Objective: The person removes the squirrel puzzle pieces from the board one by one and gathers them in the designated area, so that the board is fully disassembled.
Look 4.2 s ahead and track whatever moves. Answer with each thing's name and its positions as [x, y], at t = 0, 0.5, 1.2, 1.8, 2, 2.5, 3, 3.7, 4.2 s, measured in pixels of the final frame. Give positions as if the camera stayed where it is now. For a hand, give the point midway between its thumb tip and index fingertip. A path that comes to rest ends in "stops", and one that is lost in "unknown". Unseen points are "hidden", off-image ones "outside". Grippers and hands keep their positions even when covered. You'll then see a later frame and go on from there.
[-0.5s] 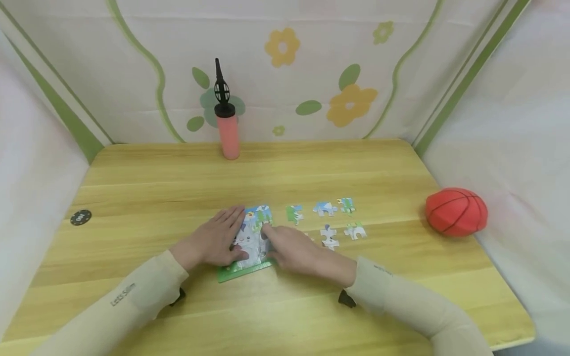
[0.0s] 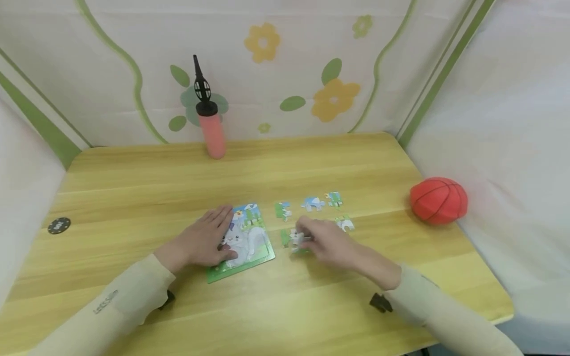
puzzle piece with grey tail and green grass corner: [301, 243] [356, 255] stops
puzzle piece with grey squirrel body: [240, 257] [240, 257] [240, 257] [240, 257] [240, 257] [240, 257] [232, 260] [233, 258] [258, 254]
right hand: [298, 243] [355, 252] [352, 253] [334, 238] [296, 237] [236, 259] [232, 259] [228, 259] [260, 258]

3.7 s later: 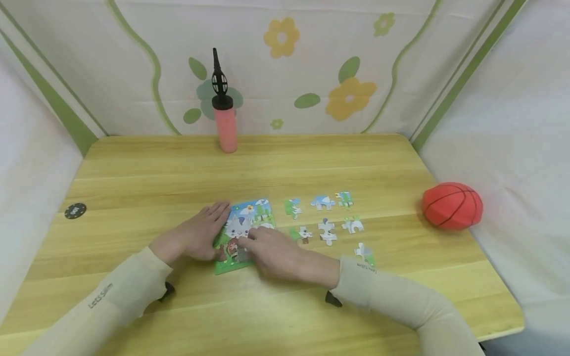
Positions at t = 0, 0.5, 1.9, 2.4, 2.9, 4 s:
puzzle piece with grey squirrel body: [244, 252] [270, 250] [331, 265] [330, 268] hidden hidden
left hand: [228, 233] [228, 233] [228, 233] [228, 232] [222, 240] [221, 242]
right hand: [239, 253] [271, 254] [332, 262] [307, 245] [236, 253] [224, 252]

